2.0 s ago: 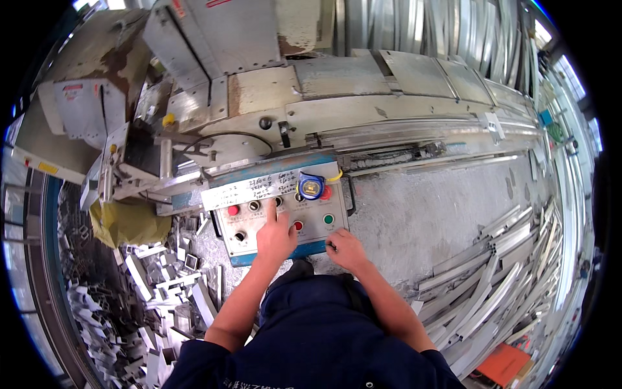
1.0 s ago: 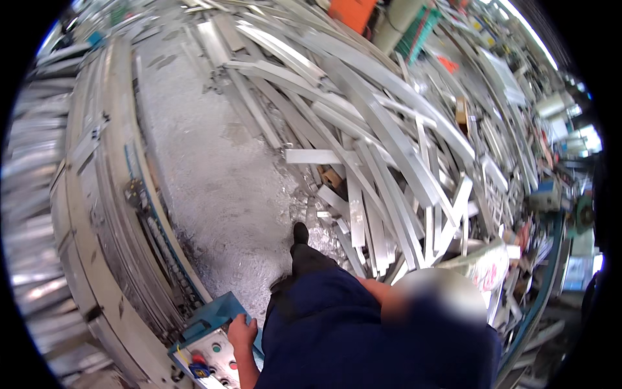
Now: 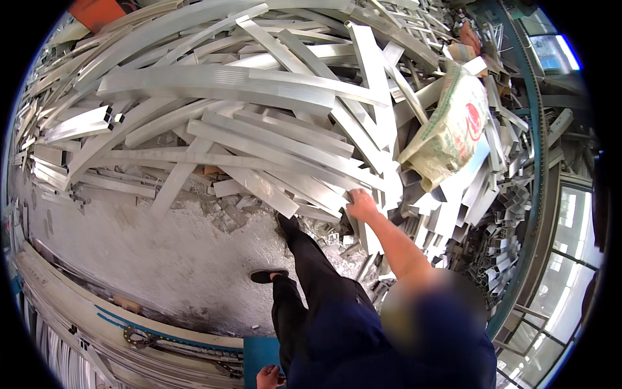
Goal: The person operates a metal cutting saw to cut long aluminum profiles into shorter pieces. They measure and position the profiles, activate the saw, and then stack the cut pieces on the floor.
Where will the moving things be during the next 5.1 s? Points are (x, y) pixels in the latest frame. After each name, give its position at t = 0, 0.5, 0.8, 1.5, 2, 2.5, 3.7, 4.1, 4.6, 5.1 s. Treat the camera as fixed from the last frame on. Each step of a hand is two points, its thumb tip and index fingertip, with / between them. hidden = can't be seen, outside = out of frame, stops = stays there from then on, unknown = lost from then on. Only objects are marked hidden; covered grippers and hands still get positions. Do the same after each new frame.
short aluminum profile: (296, 133) (296, 133) (283, 128) (301, 139) (320, 230) outside outside outside outside outside
left hand: (276, 367)/(277, 368) (275, 348)/(273, 347) (278, 344)/(275, 343) (289, 340)/(286, 337) (343, 283)/(347, 276) outside/(311, 387) outside outside outside outside
right hand: (348, 205)/(352, 192) (334, 156)/(337, 135) (329, 156)/(330, 127) (365, 166)/(355, 141) (398, 269)/(382, 234) outside/(344, 388) outside outside outside outside

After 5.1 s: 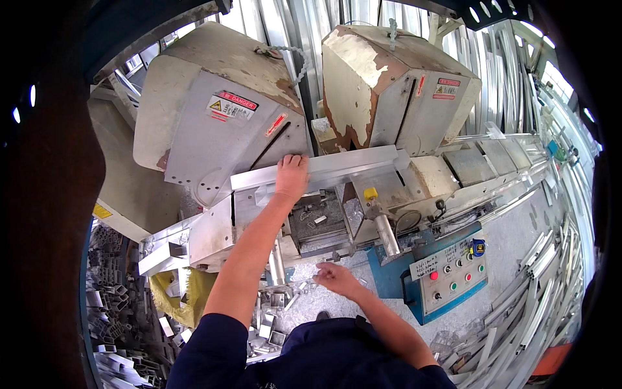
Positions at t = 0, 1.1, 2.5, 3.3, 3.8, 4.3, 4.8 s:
short aluminum profile: (319, 171) (373, 149) outside stops
short aluminum profile: (316, 161) (413, 176) (457, 382) outside outside outside hidden
pair of long aluminum profiles: outside outside outside outside outside outside (459, 373)
left hand: (310, 177)/(307, 158) (352, 193)/(368, 148) (465, 385)/(458, 380) outside outside outside (451, 377)/(443, 374)
right hand: (315, 280)/(318, 267) (374, 320)/(376, 315) outside outside outside outside outside

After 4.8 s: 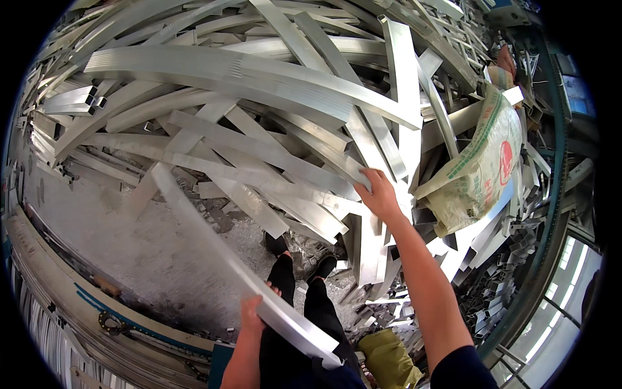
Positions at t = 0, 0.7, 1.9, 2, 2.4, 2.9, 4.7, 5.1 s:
pair of long aluminum profiles: (238, 272) (232, 309) (227, 300) (233, 307) (231, 348) outside outside outside
pair of short aluminum profiles: (342, 92) (342, 92) (333, 72) (335, 76) (329, 190) (296, 375) outside outside
left hand: (261, 297)/(264, 284) (241, 317)/(256, 309) (248, 313)/(267, 309) (251, 315)/(269, 310) (244, 348)/(250, 329) outside outside outside
right hand: (359, 188)/(365, 173) (340, 165)/(350, 144) (393, 159)/(394, 140) (390, 171)/(395, 151) (382, 250)/(374, 229) (361, 372)/(332, 334) outside outside

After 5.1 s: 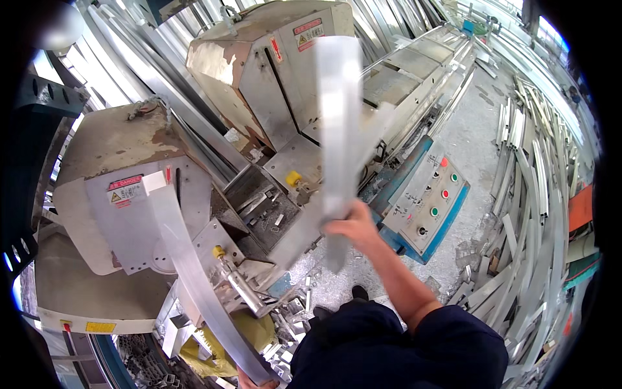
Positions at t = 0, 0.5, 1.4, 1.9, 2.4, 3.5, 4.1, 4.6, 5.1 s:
pair of long aluminum profiles: (197, 284) (187, 313) (176, 329) (183, 320) (182, 321) (315, 250) (363, 253) (256, 187) (245, 189)
pair of short aluminum profiles: (337, 170) (244, 193) (262, 192) (255, 189) (254, 191) (444, 343) (437, 358) hidden hidden
left hand: (277, 380)/(260, 361) (279, 387)/(251, 375) (269, 388)/(246, 377) outside/(250, 378) outside/(257, 382) (275, 352)/(285, 320) (316, 301)/(299, 264) (240, 223)/(227, 203) (253, 208)/(241, 191)
right hand: (324, 228)/(322, 209) (233, 222)/(235, 209) (260, 184)/(260, 183) (233, 197)/(236, 196) (229, 204)/(243, 200) (452, 338)/(451, 337) (460, 375)/(462, 376) (430, 347)/(434, 343) (430, 314)/(432, 309)

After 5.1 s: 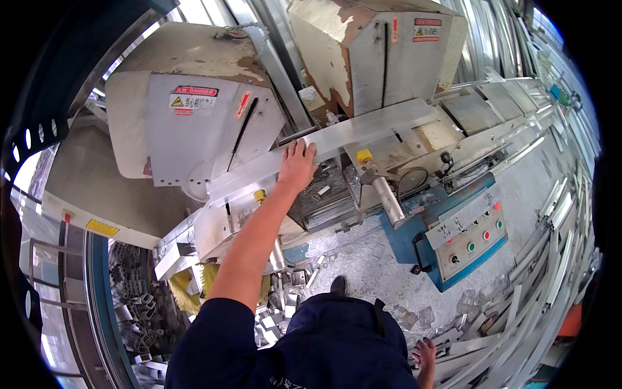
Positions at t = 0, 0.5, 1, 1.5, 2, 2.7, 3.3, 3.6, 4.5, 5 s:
blue and yellow tape measure: (416, 269) (416, 269) (416, 269) (416, 269) (416, 269) (416, 269) (416, 269) (416, 269) (416, 268) (423, 317)
pair of long aluminum profiles: (323, 144) (322, 143) (327, 142) (321, 142) (340, 138) (376, 129) (445, 196) hidden hidden hidden
left hand: (313, 167)/(309, 146) (220, 190)/(213, 187) (232, 189)/(222, 188) (320, 164)/(316, 133) (316, 164)/(313, 132) (306, 157)/(303, 131) (450, 243)/(458, 240) (441, 309)/(446, 306) (408, 265)/(406, 257) (408, 311)/(405, 310)
right hand: (419, 343)/(422, 339) (421, 338)/(423, 334) (421, 332)/(425, 329) (420, 337)/(423, 332) (411, 352)/(413, 351) (412, 335)/(417, 332) (438, 357)/(438, 356) (427, 349)/(427, 349) (415, 340)/(417, 344) (406, 337)/(404, 341)

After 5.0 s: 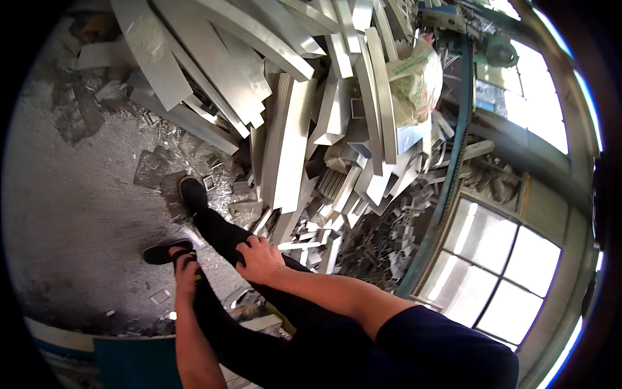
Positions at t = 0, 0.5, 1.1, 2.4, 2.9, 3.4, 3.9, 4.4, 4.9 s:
blue and yellow tape measure: (191, 263) (222, 376) (339, 351) hidden hidden hidden hidden hidden hidden
left hand: (194, 264)/(192, 257) (213, 364)/(200, 361) (257, 347)/(246, 329) unknown
right hand: (243, 265)/(244, 248) (277, 286)/(273, 266) (261, 319)/(251, 308) (32, 186)/(47, 165) unknown

